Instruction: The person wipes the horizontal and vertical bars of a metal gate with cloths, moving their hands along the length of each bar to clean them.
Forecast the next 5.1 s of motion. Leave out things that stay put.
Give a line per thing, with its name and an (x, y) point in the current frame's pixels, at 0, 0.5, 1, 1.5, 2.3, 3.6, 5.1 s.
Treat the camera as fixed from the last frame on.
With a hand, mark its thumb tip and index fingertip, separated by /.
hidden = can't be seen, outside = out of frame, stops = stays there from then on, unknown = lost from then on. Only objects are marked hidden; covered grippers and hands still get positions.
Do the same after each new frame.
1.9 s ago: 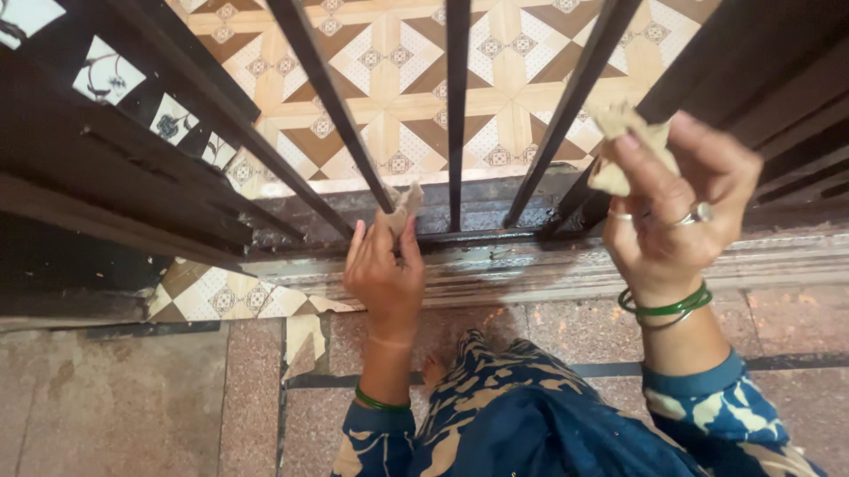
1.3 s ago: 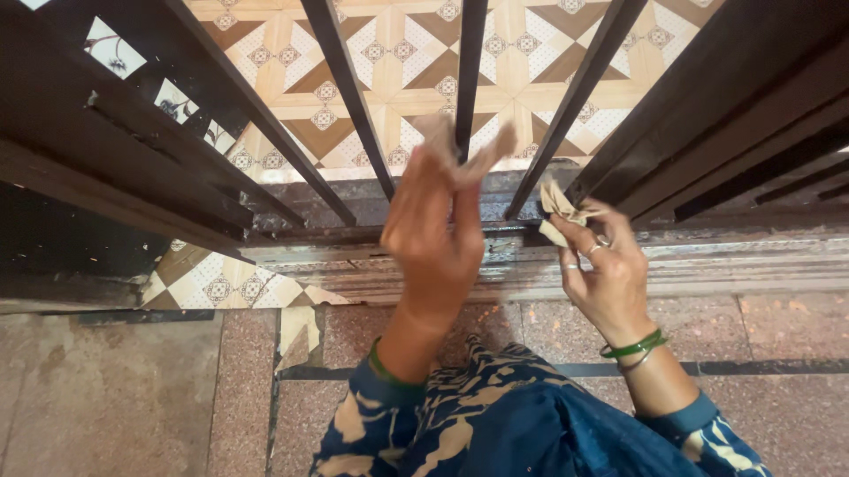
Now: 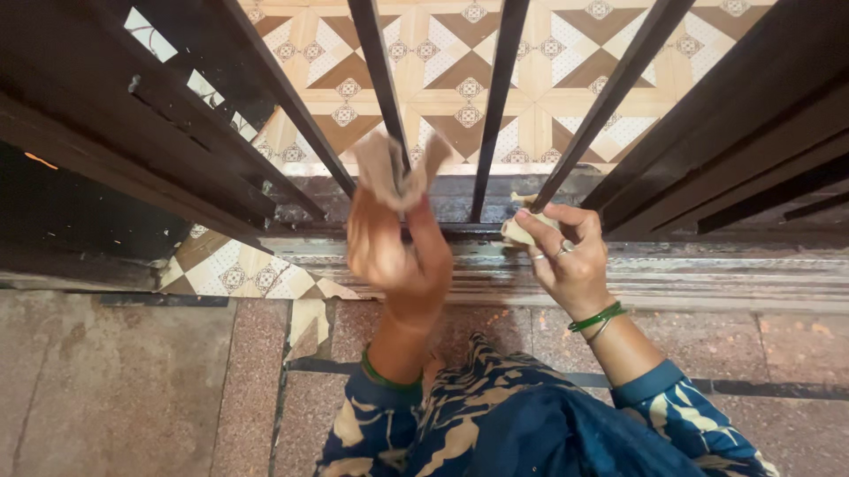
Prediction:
grayish beige cloth: (399, 172) (413, 204) (401, 204) (421, 159) (446, 208) (404, 193) (378, 211)
cream yellow cloth: (525, 227) (524, 227) (527, 231) (527, 231) (519, 157) (585, 162) (521, 208)
left hand: (415, 186)/(404, 168) (421, 206)/(409, 184) (422, 215)/(335, 184) (423, 182)/(395, 167) (438, 220)/(425, 200) (400, 207)/(380, 192) (363, 233)/(360, 206)
right hand: (535, 238)/(522, 214) (534, 243)/(523, 219) (538, 243)/(528, 221) (538, 246)/(526, 222) (494, 158)/(483, 128) (576, 168)/(578, 152) (526, 230)/(517, 203)

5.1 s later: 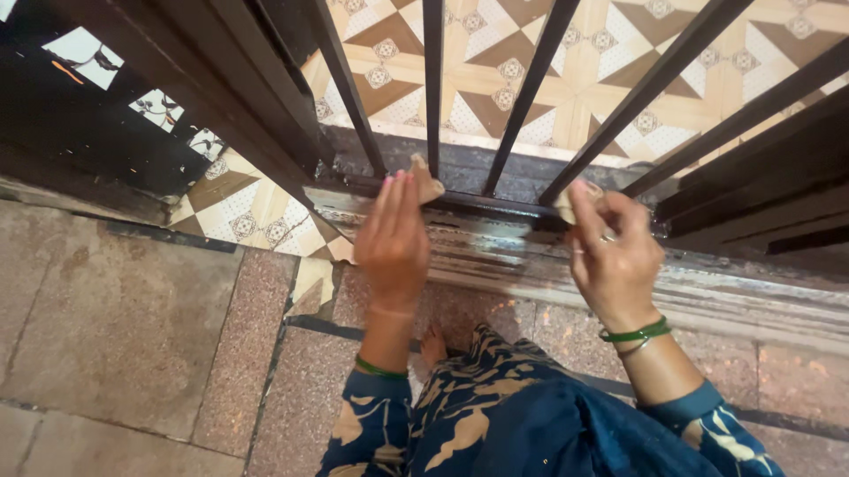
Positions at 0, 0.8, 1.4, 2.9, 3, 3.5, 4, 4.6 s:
grayish beige cloth: (423, 183) (466, 197) (472, 206) (581, 195) (582, 197) (569, 231) (572, 226) (428, 193)
cream yellow cloth: (576, 201) (594, 222) (585, 229) (599, 211) (598, 211) (658, 230) (615, 239) (543, 211)
left hand: (403, 203)/(406, 175) (447, 221)/(451, 189) (455, 224)/(463, 188) (565, 223)/(577, 185) (561, 225)/(576, 184) (544, 243)/(560, 217) (547, 233)/(563, 203) (421, 206)/(423, 184)
right hand: (575, 226)/(574, 195) (611, 235)/(609, 211) (607, 243)/(602, 205) (617, 226)/(619, 177) (616, 227)/(618, 180) (669, 239)/(671, 221) (628, 248)/(624, 227) (561, 247)/(550, 201)

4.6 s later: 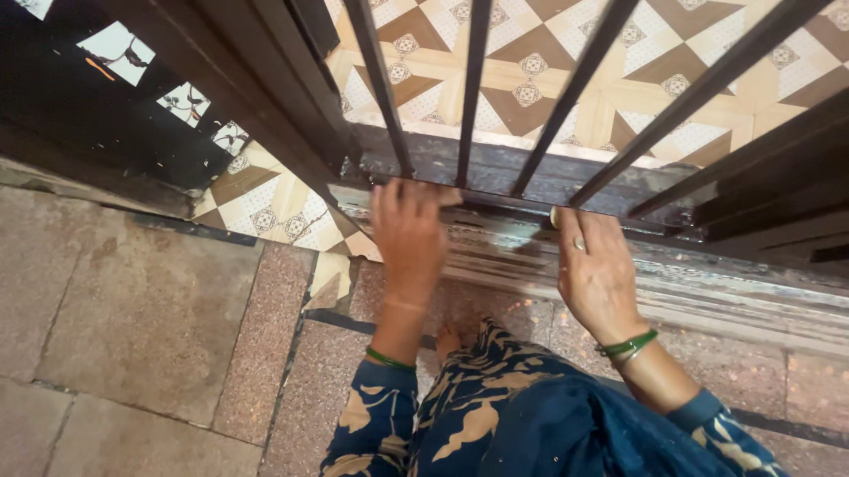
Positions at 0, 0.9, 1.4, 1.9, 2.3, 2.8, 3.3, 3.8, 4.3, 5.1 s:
grayish beige cloth: (440, 196) (372, 108) (415, 41) (558, 29) outside (655, 26) (637, 88) (742, 116) outside (796, 217)
cream yellow cloth: (556, 216) (486, 144) outside (652, 141) outside (761, 155) (834, 128) outside (791, 238) outside
left hand: (434, 209)/(435, 187) (369, 133)/(347, 102) (409, 88)/(396, 52) (546, 30)/outside (624, 24)/outside (667, 62)/(686, 35) (614, 99)/(630, 87) (713, 138)/(763, 114) outside (778, 235)/(799, 217)
right hand: (574, 252)/(563, 207) (493, 180)/(468, 162) (728, 88)/(713, 48) (620, 170)/(621, 135) (821, 156)/outside (744, 199)/(765, 181) (803, 175)/(835, 142) outside (764, 262)/(785, 242) outside

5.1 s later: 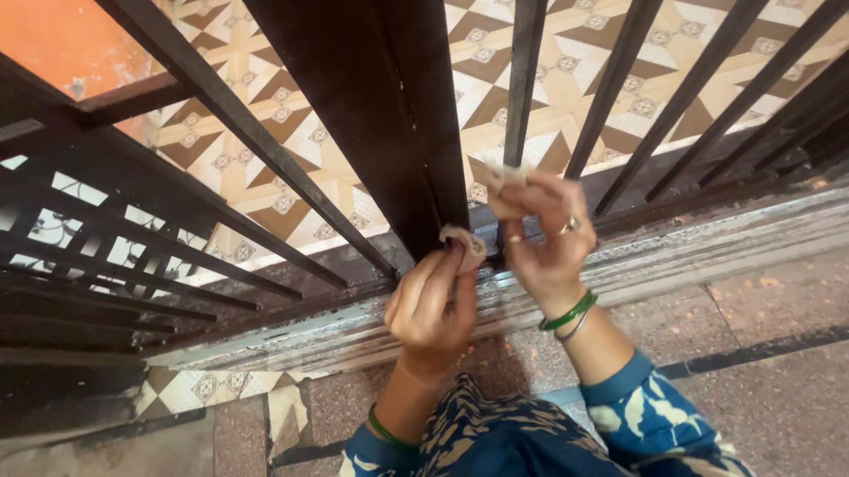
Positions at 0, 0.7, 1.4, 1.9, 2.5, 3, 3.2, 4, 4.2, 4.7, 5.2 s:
grayish beige cloth: (464, 245) (506, 190) (485, 195) (518, 211) (583, 149) (575, 210) (568, 214) stops
cream yellow cloth: (505, 187) (602, 120) (625, 154) (594, 175) (725, 63) (636, 207) (789, 122) (758, 170) outside outside outside
left hand: (468, 259)/(458, 247) (496, 200)/(486, 180) (485, 209)/(467, 185) (523, 204)/(508, 192) (589, 154)/(563, 125) (576, 219)/(558, 196) (571, 224)/(553, 204) stops
right hand: (509, 204)/(514, 188) (581, 165)/(606, 144) (595, 173)/(615, 159) (576, 200)/(592, 185) (691, 108)/(733, 84) (622, 213)/(631, 210) (735, 144)/(762, 138) (719, 178)/(744, 173) outside (820, 102)/(833, 70) outside

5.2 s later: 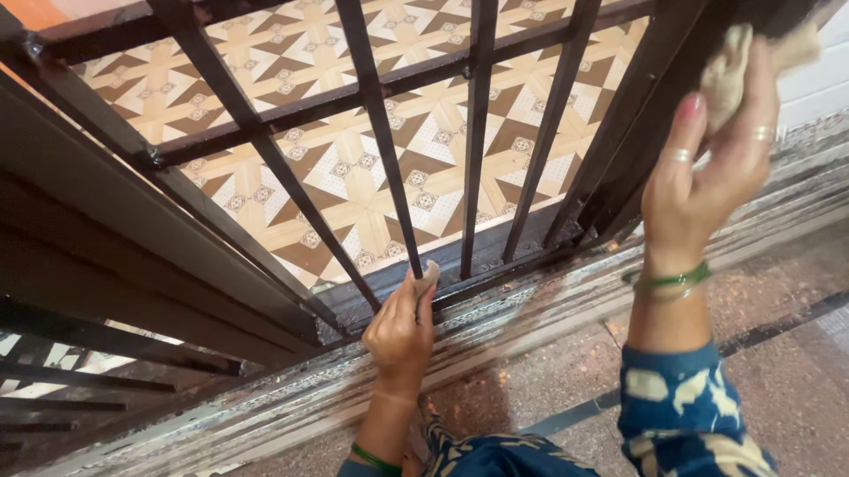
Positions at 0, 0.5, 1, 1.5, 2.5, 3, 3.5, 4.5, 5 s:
grayish beige cloth: (426, 278) (428, 278) (433, 281) (422, 173) (428, 279) (337, 220) (380, 270) (290, 242) (354, 306)
cream yellow cloth: (732, 73) (633, 190) (647, 189) (606, 168) (562, 154) (531, 259) (529, 182) (508, 278) (449, 212)
left hand: (429, 284)/(412, 271) (432, 288)/(411, 272) (427, 286)/(412, 263) (424, 190)/(384, 155) (432, 288)/(414, 268) (356, 241)/(311, 221) (394, 274)/(357, 257) (313, 249)/(260, 234) (362, 315)/(335, 300)
right hand: (687, 99)/(739, 57) (615, 190)/(624, 174) (629, 207)/(635, 183) (590, 181)/(607, 154) (555, 158)/(569, 133) (525, 263)/(530, 242) (510, 194)/(534, 156) (496, 289)/(505, 260) (441, 227)/(445, 198)

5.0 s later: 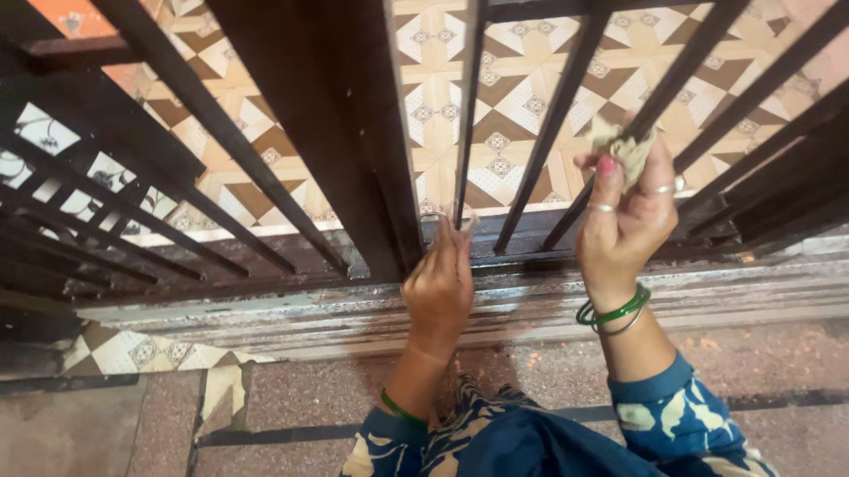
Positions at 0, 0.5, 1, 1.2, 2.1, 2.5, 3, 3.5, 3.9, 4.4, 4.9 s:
grayish beige cloth: (460, 228) (512, 183) (501, 232) (505, 231) (544, 248) (496, 236) (498, 239) (495, 243) (491, 246) (496, 241) (500, 245)
cream yellow cloth: (624, 146) (547, 233) (560, 240) (551, 248) (611, 244) (660, 230) (740, 221) (731, 224) (743, 227) (756, 230) outside
left hand: (464, 239)/(444, 216) (519, 201)/(489, 163) (497, 246)/(483, 215) (495, 246)/(487, 217) (528, 270)/(535, 240) (486, 249)/(490, 220) (485, 249)/(492, 220) (483, 257)/(489, 224) (479, 258)/(485, 227) (484, 257)/(490, 225) (486, 261)/(495, 229)
right hand: (608, 160)/(624, 130) (543, 233)/(546, 216) (573, 261)/(560, 224) (571, 273)/(554, 225) (635, 274)/(619, 235) (679, 262)/(672, 217) (738, 241)/(745, 208) (739, 239)/(734, 211) outside (750, 226)/(755, 229) outside

